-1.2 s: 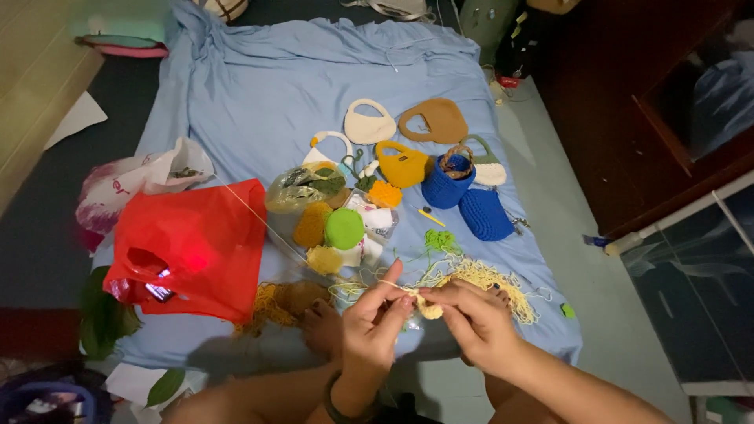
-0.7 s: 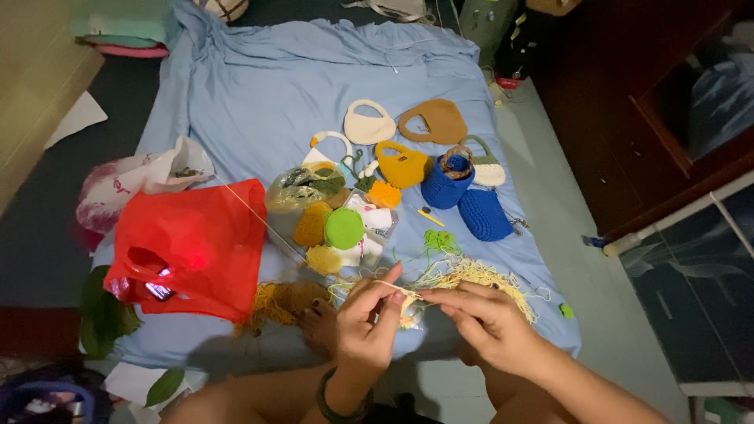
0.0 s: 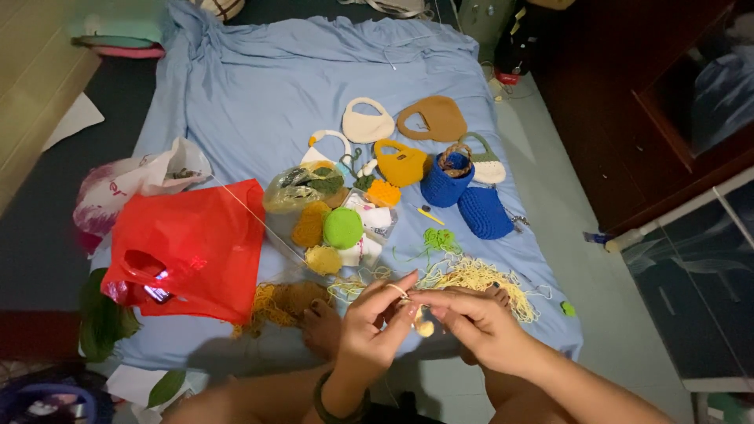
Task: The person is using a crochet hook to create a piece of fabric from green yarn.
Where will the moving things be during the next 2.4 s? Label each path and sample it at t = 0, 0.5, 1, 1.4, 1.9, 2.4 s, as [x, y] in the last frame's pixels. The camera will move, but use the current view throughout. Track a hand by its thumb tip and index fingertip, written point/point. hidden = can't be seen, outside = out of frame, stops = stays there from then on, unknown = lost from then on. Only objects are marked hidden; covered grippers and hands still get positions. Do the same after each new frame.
small pale yellow crochet piece: [423, 323] [419, 313] [402, 317] [402, 317] [416, 314] [414, 315]
left hand: [414, 305]/[415, 274] [409, 299]/[415, 298] [394, 299]/[403, 310] [394, 302]/[400, 268] [404, 304]/[409, 268] [394, 303]/[411, 305]
right hand: [441, 312]/[413, 296] [436, 304]/[423, 287] [445, 309]/[427, 295] [447, 309]/[429, 299] [447, 308]/[422, 295] [466, 309]/[423, 301]

